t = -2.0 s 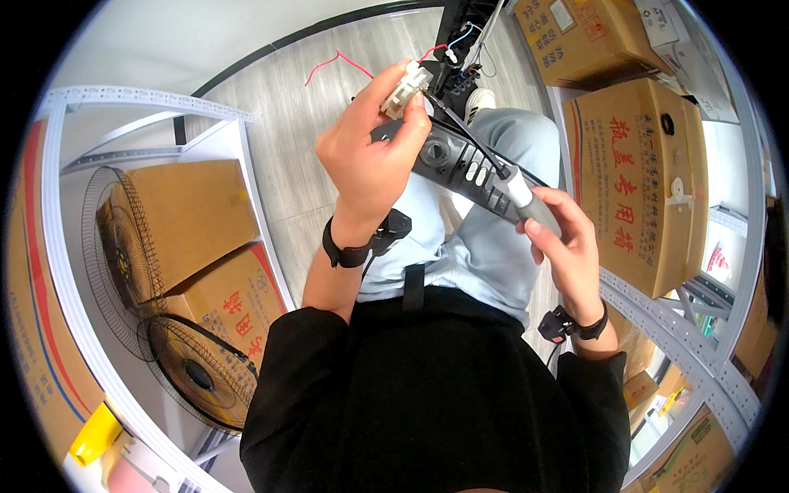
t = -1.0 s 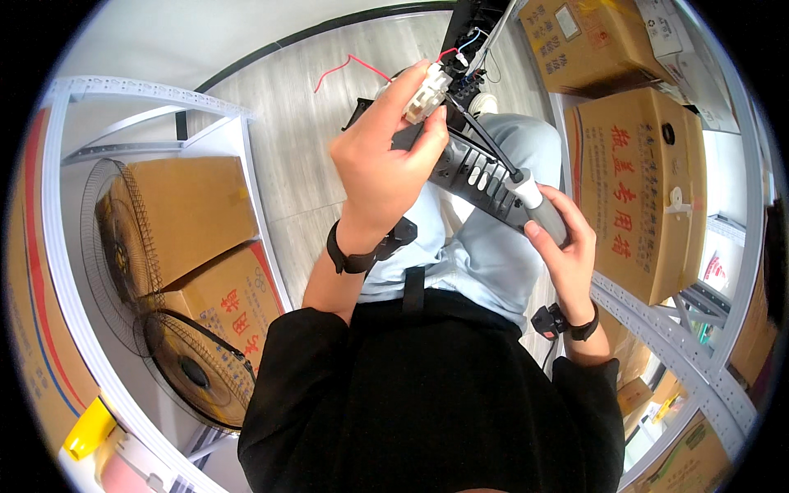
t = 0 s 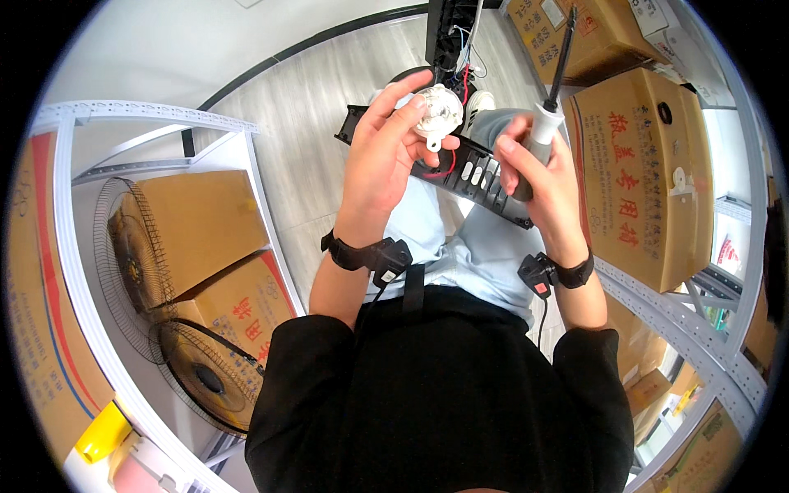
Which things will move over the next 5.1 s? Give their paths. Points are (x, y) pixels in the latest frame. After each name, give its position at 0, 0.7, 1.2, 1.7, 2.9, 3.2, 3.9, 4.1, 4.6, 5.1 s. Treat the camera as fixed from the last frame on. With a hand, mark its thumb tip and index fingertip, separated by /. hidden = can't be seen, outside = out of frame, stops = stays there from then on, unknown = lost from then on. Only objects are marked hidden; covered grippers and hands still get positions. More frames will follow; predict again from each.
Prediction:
gray and white handled screwdriver: (546, 121) (521, 122) (528, 135) (533, 149) (543, 141) (538, 144) (522, 119) (518, 121) (516, 115) (510, 113)
round white timer switch with red wires: (436, 112) (459, 125) (460, 132) (469, 144) (476, 129) (475, 131) (466, 111) (462, 116) (457, 119) (442, 102)
left hand: (412, 101)/(430, 81) (444, 132)/(450, 94) (455, 152)/(448, 119) (461, 163)/(451, 141) (477, 150)/(470, 109) (471, 140)/(468, 113) (447, 112)/(451, 92) (458, 123)/(453, 95) (456, 125)/(458, 99) (436, 109)/(431, 77)
right hand: (499, 143)/(504, 134) (469, 141)/(473, 119) (469, 152)/(473, 125) (469, 159)/(479, 131) (481, 150)/(487, 122) (478, 144)/(483, 123) (473, 126)/(478, 106) (470, 131)/(476, 112) (467, 136)/(472, 115) (482, 144)/(492, 109)

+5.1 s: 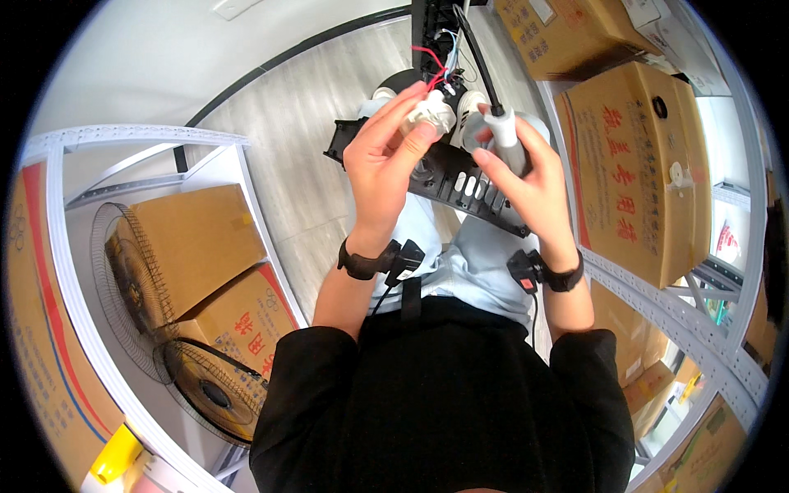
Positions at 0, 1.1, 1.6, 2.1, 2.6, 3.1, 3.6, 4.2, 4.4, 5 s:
gray and white handled screwdriver: (502, 124) (493, 172) (496, 172) (500, 166) (506, 173) (492, 179) (498, 179) (485, 183) (476, 173) (492, 147)
round white timer switch with red wires: (430, 116) (382, 90) (382, 92) (382, 92) (390, 94) (388, 91) (399, 89) (396, 96) (375, 96) (368, 122)
left hand: (424, 125)/(418, 90) (385, 101)/(364, 73) (385, 101)/(363, 74) (387, 102)/(366, 74) (394, 104)/(378, 78) (396, 103)/(379, 79) (405, 98)/(393, 71) (398, 105)/(386, 80) (383, 100)/(368, 79) (354, 117)/(355, 102)
right hand: (474, 158)/(483, 120) (505, 208)/(514, 175) (507, 208)/(515, 175) (522, 198)/(521, 167) (527, 203)/(517, 176) (495, 208)/(505, 177) (513, 197)/(501, 172) (503, 202)/(487, 175) (492, 195)/(481, 170) (459, 176)/(466, 164)

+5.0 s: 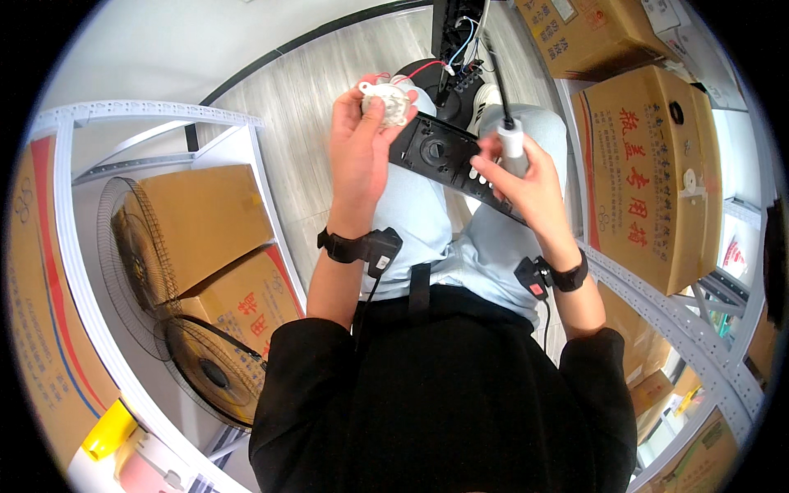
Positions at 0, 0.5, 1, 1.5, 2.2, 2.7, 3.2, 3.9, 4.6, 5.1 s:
gray and white handled screwdriver: (510, 136) (420, 104) (472, 71) (488, 83) (477, 98) (503, 117) (498, 88) (453, 121) (426, 138) (440, 126)
round white timer switch with red wires: (386, 104) (410, 93) (446, 100) (464, 101) (454, 109) (466, 127) (466, 96) (450, 140) (419, 154) (424, 151)
left hand: (372, 98)/(373, 84) (412, 112)/(405, 82) (432, 136)/(423, 100) (445, 134)/(444, 112) (447, 128)/(442, 94) (459, 143)/(452, 97) (466, 121)/(446, 83) (375, 146)/(378, 131) (432, 169)/(411, 131) (432, 170)/(412, 130)
right hand: (476, 162)/(483, 150) (422, 128)/(419, 83) (451, 111)/(442, 89) (460, 129)/(463, 80) (460, 133)/(467, 89) (477, 137)/(478, 106) (455, 129)/(471, 77) (464, 147)/(443, 106) (448, 156)/(421, 129) (441, 157)/(444, 134)

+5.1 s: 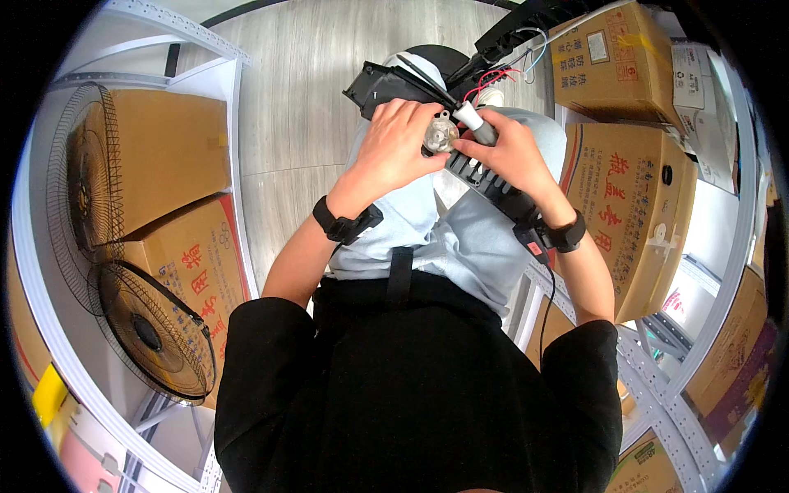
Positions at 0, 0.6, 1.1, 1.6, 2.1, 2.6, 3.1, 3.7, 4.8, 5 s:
gray and white handled screwdriver: (467, 115) (474, 106) (472, 106) (471, 107) (492, 111) (491, 121) (501, 130) (510, 134) (501, 147) (503, 148)
left hand: (443, 155)/(440, 109) (444, 152)/(436, 114) (442, 152)/(435, 118) (443, 151)/(434, 119) (439, 147)/(429, 112) (388, 108)/(388, 101) (391, 111)/(392, 108) (401, 91)/(398, 88) (399, 85)/(407, 74) (402, 84)/(410, 72)
right hand: (459, 145)/(467, 124) (462, 136)/(462, 124) (461, 136)/(464, 126) (462, 136)/(470, 124) (507, 143)/(514, 110) (506, 158)/(511, 122) (515, 168)/(521, 133) (522, 173)/(528, 139) (517, 186)/(518, 150) (519, 186)/(516, 149)

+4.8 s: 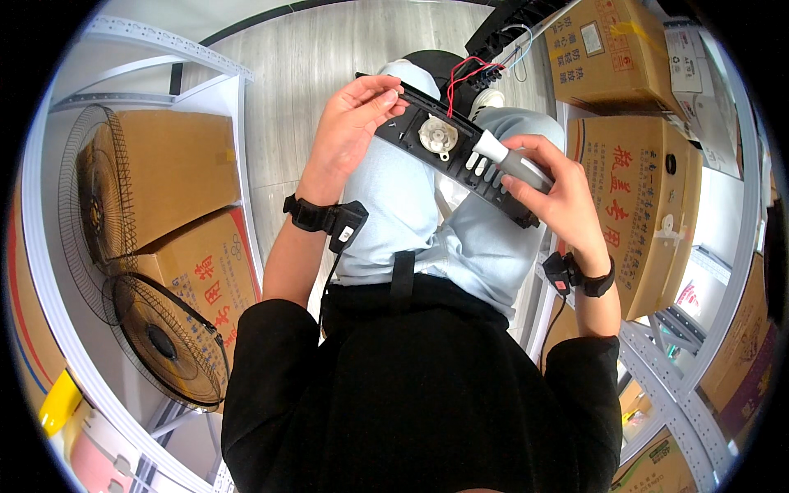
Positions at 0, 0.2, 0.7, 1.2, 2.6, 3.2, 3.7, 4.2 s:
gray and white handled screwdriver: (491, 147) (493, 147) (515, 134) (518, 140) (463, 91) (464, 93) (463, 83) (462, 87)
left hand: (388, 94)/(395, 82) (390, 92)/(398, 80) (397, 80)/(404, 62) (442, 159)/(453, 136) (434, 162)/(453, 143) stops
right hand: (509, 184)/(508, 148) (512, 184)/(506, 147) (542, 175)/(548, 145) (553, 172)/(562, 150) (485, 86)/(473, 36) (479, 90)/(472, 46) (480, 76)/(479, 44) (482, 85)/(480, 53)

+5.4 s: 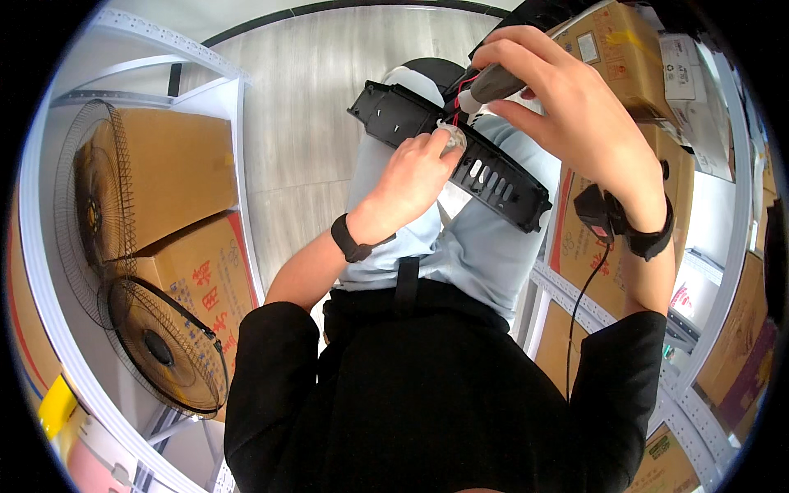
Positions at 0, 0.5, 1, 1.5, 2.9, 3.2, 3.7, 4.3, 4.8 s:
gray and white handled screwdriver: (472, 99) (475, 102) (473, 104) (476, 108) (489, 102) (511, 113) (521, 118) (540, 125) (552, 146)
small silver screw: hidden hidden hidden hidden hidden (425, 109) (425, 109) (429, 106) (468, 131)
left hand: (438, 166)/(458, 151) (437, 166)/(458, 151) (432, 166)/(459, 150) (433, 166)/(455, 150) (410, 112)/(401, 80) (420, 114)/(425, 96) (426, 118)/(430, 103) (419, 106)/(432, 99) (437, 110)/(449, 101)
right hand: (502, 100)/(490, 65) (506, 104)/(498, 69) (507, 108)/(491, 75) (501, 114)/(490, 84) (538, 120)/(544, 92) (560, 133)/(568, 106) (568, 140)/(575, 116) (587, 151)/(596, 128) (596, 177)/(610, 156)

